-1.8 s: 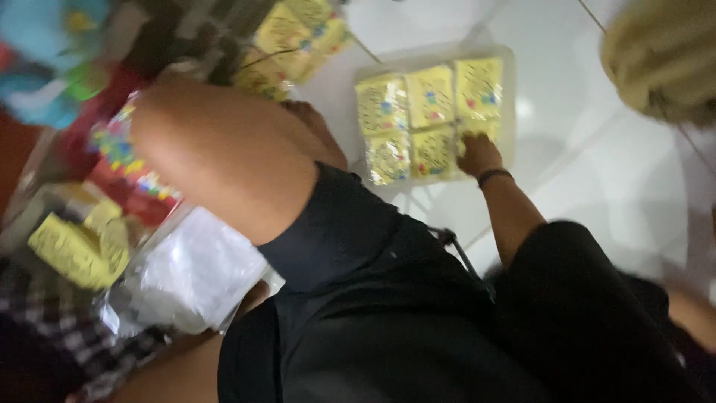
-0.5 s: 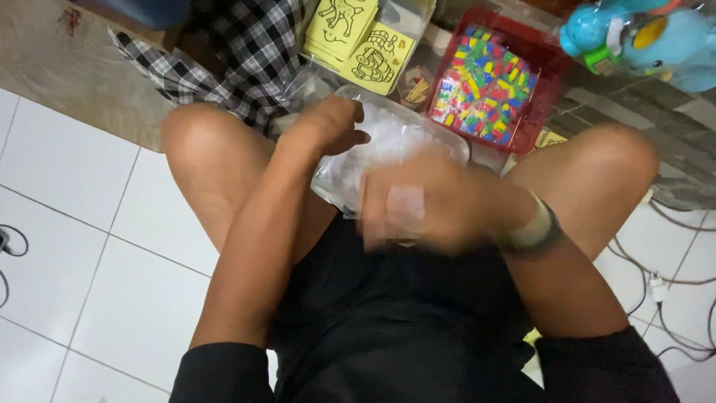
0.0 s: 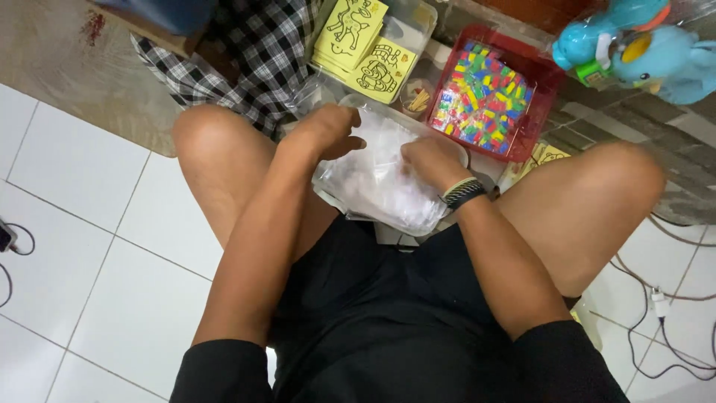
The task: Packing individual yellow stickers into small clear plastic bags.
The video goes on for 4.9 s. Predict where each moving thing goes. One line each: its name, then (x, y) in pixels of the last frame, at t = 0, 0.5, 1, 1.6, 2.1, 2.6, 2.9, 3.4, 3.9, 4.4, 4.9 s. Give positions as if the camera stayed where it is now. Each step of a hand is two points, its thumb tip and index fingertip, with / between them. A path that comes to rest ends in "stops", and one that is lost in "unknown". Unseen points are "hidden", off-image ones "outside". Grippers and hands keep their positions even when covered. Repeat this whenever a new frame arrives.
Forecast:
small clear plastic bag: (383, 154) (394, 128) (407, 98) (417, 122) (420, 123) (414, 115) (349, 47) (330, 49) (335, 55) (329, 58) (327, 59)
left hand: (360, 144)/(358, 125) (392, 131)/(394, 94) (389, 94)/(388, 47) (416, 132)/(401, 53) (414, 123)/(418, 106) (400, 122)/(402, 110) (330, 43)/(324, 38) (324, 45)/(316, 41) (330, 46)/(324, 34) (331, 42)/(326, 24) (324, 40)/(321, 24)
right hand: (406, 168)/(409, 163) (407, 131)/(416, 133) (398, 129)/(441, 75) (436, 120)/(436, 113) (434, 118)/(435, 102) (425, 122)/(438, 88) (411, 114)/(409, 107) (373, 98)/(375, 96) (362, 106)/(368, 104) (356, 95)/(363, 94) (359, 85)/(366, 89)

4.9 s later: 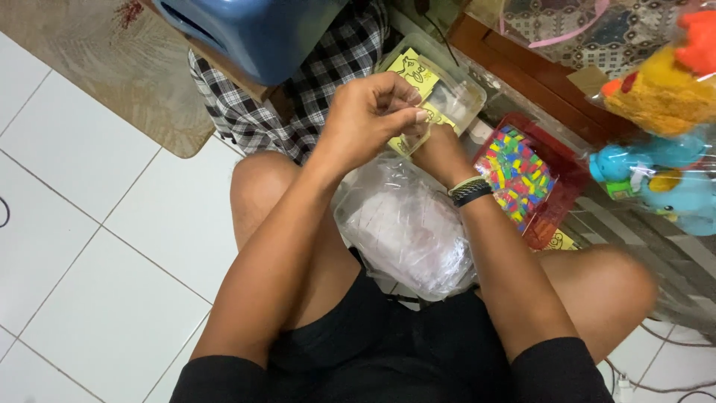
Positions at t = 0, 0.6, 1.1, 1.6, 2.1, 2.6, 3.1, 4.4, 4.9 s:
small clear plastic bag: (414, 132) (414, 125) (462, 183) (480, 194) (474, 201) (471, 195) (470, 192) (474, 199) (481, 198)
yellow car sticker: hidden (494, 143) (533, 171) (480, 189) (475, 215) (486, 201) (567, 159) (522, 170) (548, 163)
left hand: (417, 115)/(418, 101) (415, 119)/(409, 108) (462, 168)/(455, 157) (471, 202)/(507, 168) (475, 190)/(481, 187) (466, 200)/(467, 183) (468, 197)/(469, 185) (471, 214)/(474, 203) (476, 211)/(479, 198)
right hand: (412, 142)/(415, 146) (518, 156)/(522, 146) (565, 187)/(556, 179) (497, 185)/(493, 181) (497, 202)/(497, 204) (509, 191)/(510, 188) (604, 171)/(615, 167) (566, 176)/(572, 170) (579, 172)/(588, 168)

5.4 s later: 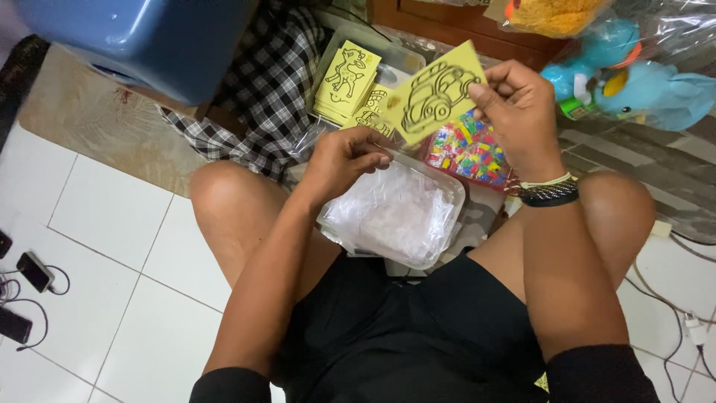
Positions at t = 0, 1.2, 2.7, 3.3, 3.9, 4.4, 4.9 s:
small clear plastic bag: (386, 148) (388, 144) (380, 149) (384, 124) (364, 98) (371, 105) (390, 118)
yellow car sticker: (434, 94) (419, 112) (375, 166) (375, 138) (358, 122) (363, 127) (380, 139)
left hand: (386, 160)/(389, 147) (384, 155)/(374, 154) (381, 147)/(381, 135) (365, 145)/(369, 129) (351, 130)/(346, 114) (355, 136)/(353, 119) (369, 145)/(367, 131)
right hand: (471, 92)/(476, 85) (456, 103)/(456, 96) (389, 166)/(389, 138) (443, 94)/(443, 79) (438, 141)/(440, 134) (472, 95)/(470, 85) (491, 79)/(479, 54)

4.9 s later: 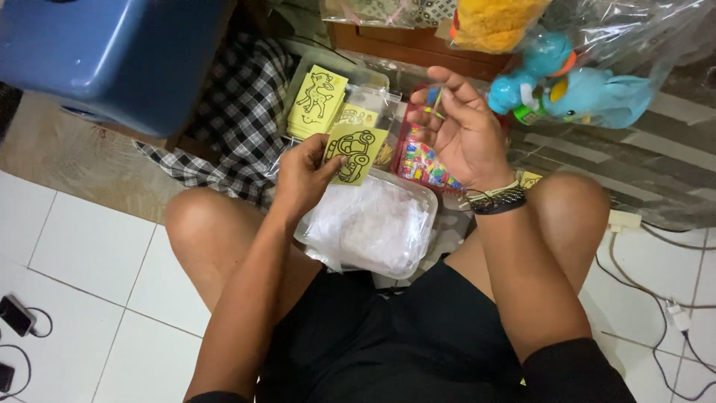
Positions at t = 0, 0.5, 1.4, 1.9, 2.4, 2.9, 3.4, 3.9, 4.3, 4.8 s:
small clear plastic bag: (360, 134) (357, 148) (370, 154) (370, 160) (371, 159) (364, 144) (302, 100) (298, 99) (340, 124) (365, 150)
yellow car sticker: (352, 154) (353, 155) (366, 166) (365, 171) (365, 170) (359, 156) (307, 123) (306, 124) (338, 138) (361, 159)
bunch of small colorful pieces: (434, 106) (440, 116) (394, 145) (375, 162) (368, 166) (361, 167) (322, 132) (321, 132) (335, 155) (360, 168)
left hand: (342, 161)/(339, 148) (336, 163)/(336, 145) (350, 176)/(353, 160) (353, 179)/(357, 163) (355, 174)/(359, 156) (351, 158)/(348, 139) (292, 127)/(285, 115) (288, 128)/(282, 119) (320, 146)/(317, 134) (344, 161)/(348, 151)
right hand: (447, 93)/(434, 71) (431, 120)/(417, 103) (391, 144)/(385, 145) (389, 144)/(379, 130) (382, 146)/(384, 140) (385, 127)/(384, 118) (378, 159)/(375, 159) (376, 157)/(376, 153) (414, 100)/(410, 97) (390, 124)/(389, 119)

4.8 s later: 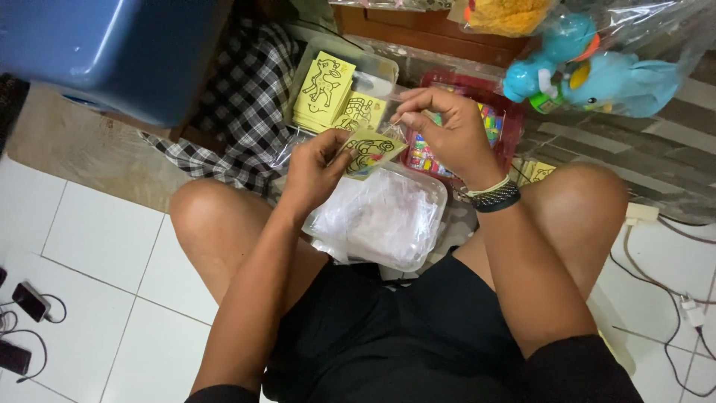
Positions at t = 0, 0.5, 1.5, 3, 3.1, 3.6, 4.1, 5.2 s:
small clear plastic bag: (375, 143) (368, 148) (362, 153) (354, 158) (355, 157) (360, 159) (356, 147) (643, 190)
yellow car sticker: (370, 152) (365, 160) (360, 160) (354, 161) (354, 161) (360, 160) (356, 147) (641, 191)
bunch of small colorful pieces: (369, 161) (368, 175) (365, 171) (357, 172) (360, 173) (366, 171) (365, 160) (660, 201)
left hand: (353, 154)/(357, 144) (352, 160)/(358, 144) (354, 146)/(355, 144) (345, 142)/(349, 124) (346, 142)/(348, 127) (343, 138)/(340, 140) (338, 137)/(330, 140) (304, 118)/(304, 105)
right hand: (402, 116)/(401, 111) (379, 133)/(378, 126) (382, 131)/(383, 144) (370, 146)/(367, 123) (374, 141)/(370, 123) (378, 136)/(385, 137) (377, 137)/(382, 133) (671, 223)/(678, 224)

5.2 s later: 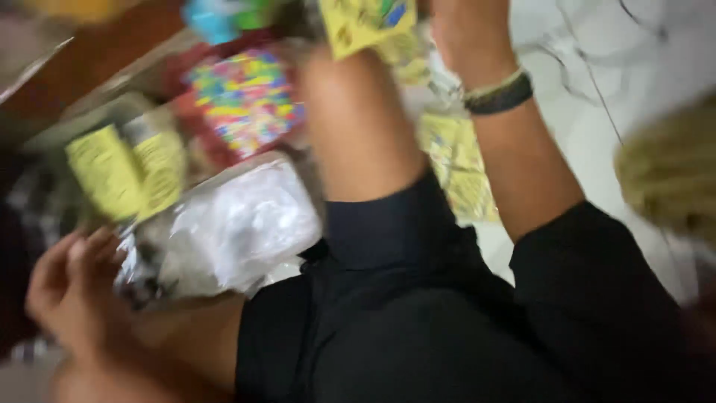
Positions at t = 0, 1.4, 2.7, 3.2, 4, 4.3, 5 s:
small clear plastic bag: (367, 17) (430, 137) hidden hidden hidden hidden hidden
yellow car sticker: (367, 19) (430, 137) hidden hidden hidden hidden hidden
yellow cartoon sticker: (160, 171) (160, 171) (160, 171) (160, 171) (160, 171) (138, 184) (134, 186)
left hand: (83, 249)/(73, 238) (104, 281)/(102, 267) (49, 267)/(45, 257) (45, 273)/(44, 262) (147, 220)/(133, 214) (135, 212)/(120, 205) (135, 199)/(109, 188)
right hand: (413, 19)/(416, 15) (413, 165)/(409, 148) (174, 203)/(171, 200) (166, 205)/(169, 199) (164, 215)/(161, 210) (152, 215)/(154, 208) (137, 212)/(89, 194)

